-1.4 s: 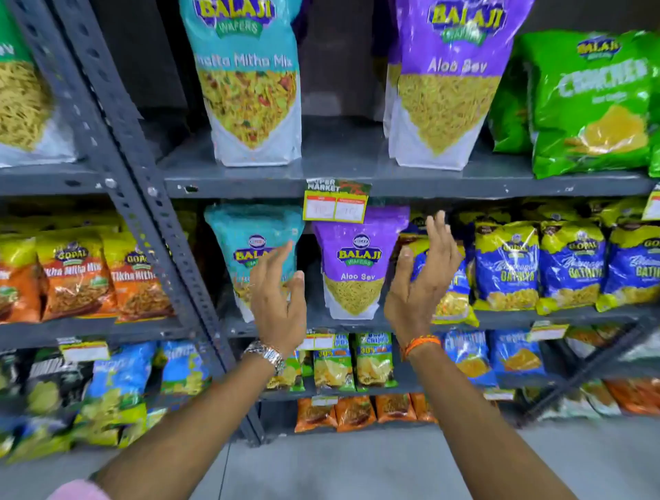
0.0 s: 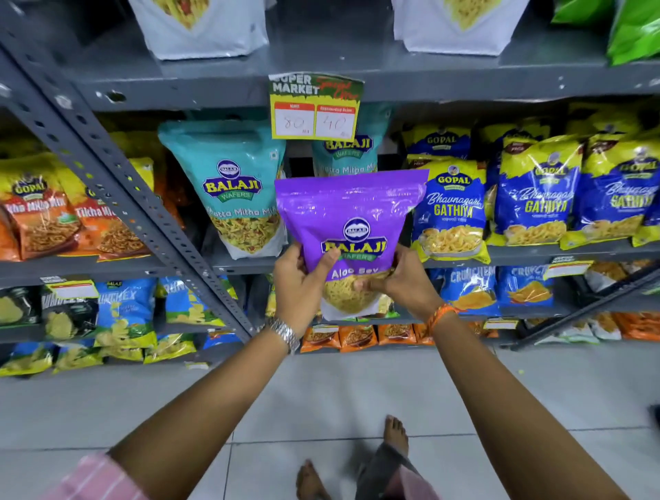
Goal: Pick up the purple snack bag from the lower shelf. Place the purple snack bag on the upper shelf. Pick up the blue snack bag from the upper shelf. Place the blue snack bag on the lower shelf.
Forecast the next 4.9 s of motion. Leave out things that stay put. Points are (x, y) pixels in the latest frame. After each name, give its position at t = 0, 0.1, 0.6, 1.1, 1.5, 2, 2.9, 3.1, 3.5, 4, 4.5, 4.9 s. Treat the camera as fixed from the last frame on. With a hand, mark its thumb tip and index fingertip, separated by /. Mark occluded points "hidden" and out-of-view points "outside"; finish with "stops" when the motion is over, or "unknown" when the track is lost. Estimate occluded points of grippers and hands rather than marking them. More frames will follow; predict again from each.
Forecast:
purple Balaji Aloo Sev bag: (352, 247) (348, 258) outside outside outside outside stops
teal-blue Balaji Khatta Mitha Mix bag: (198, 12) (198, 12) (198, 12) (198, 12) (198, 12) outside outside (126, 6) (302, 226) (345, 203) (349, 196) (348, 195)
left hand: (336, 252)/(327, 245) (332, 260)/(322, 255) outside outside outside outside outside outside (289, 224)/(259, 175) (344, 203)/(321, 173) (346, 194)/(330, 168) (343, 196)/(324, 168)
right hand: (356, 287)/(366, 254) (352, 299)/(362, 261) (366, 120)/(405, 25) outside outside outside outside (196, 75)/outside (323, 256)/(336, 198) (352, 225)/(371, 192) (354, 216)/(372, 186) (360, 220)/(382, 187)

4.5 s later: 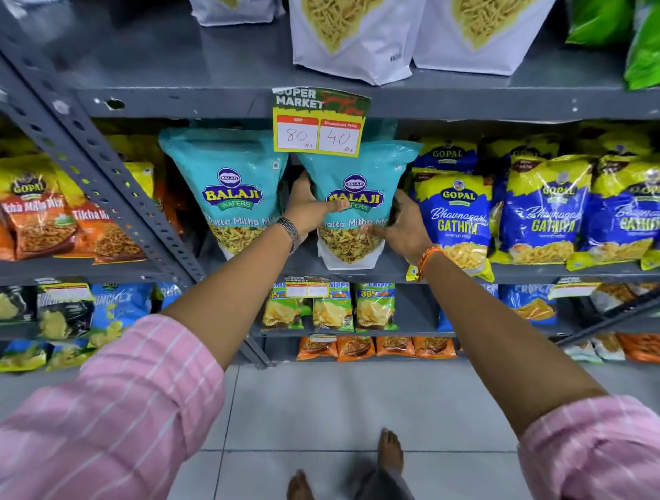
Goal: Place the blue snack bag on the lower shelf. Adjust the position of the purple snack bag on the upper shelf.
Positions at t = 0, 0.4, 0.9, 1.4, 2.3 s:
purple Balaji Aloo Sev bag: (351, 19) (351, 19) (351, 19) outside outside
left hand: (348, 207)/(333, 179) (345, 209)/(327, 180) (302, 218)/(287, 177) outside outside
right hand: (356, 229)/(375, 198) (362, 233)/(385, 200) (418, 155)/(475, 99) outside outside

